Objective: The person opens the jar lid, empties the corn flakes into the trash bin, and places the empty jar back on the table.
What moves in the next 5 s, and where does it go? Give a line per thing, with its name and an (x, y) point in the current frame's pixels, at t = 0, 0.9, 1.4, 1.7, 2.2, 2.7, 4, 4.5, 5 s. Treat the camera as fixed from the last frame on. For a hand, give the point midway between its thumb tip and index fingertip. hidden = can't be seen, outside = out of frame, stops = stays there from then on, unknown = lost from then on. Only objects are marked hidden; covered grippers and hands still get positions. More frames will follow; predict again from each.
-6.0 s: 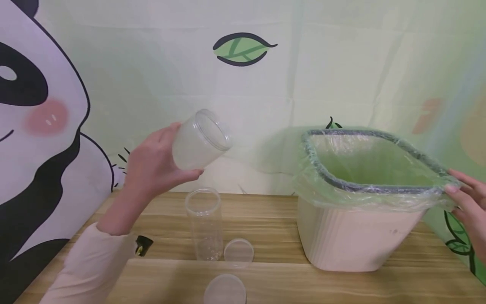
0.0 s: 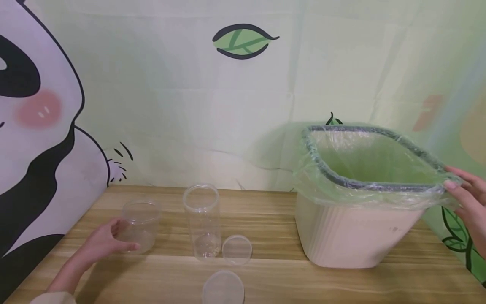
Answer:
short clear plastic jar: (140, 227) (134, 230) (131, 231) stops
left hand: (139, 227) (138, 229) (137, 231) (136, 232) (135, 234) (134, 233) (114, 232) (110, 230) (104, 224)

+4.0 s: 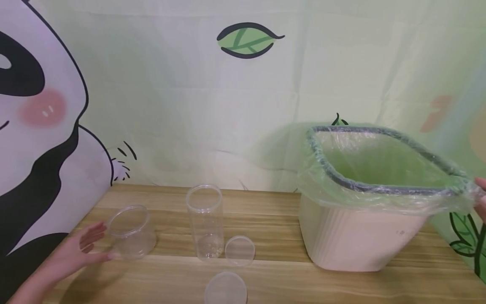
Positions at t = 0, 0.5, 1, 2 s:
left hand: (118, 231) (113, 229) (107, 224) (123, 207)

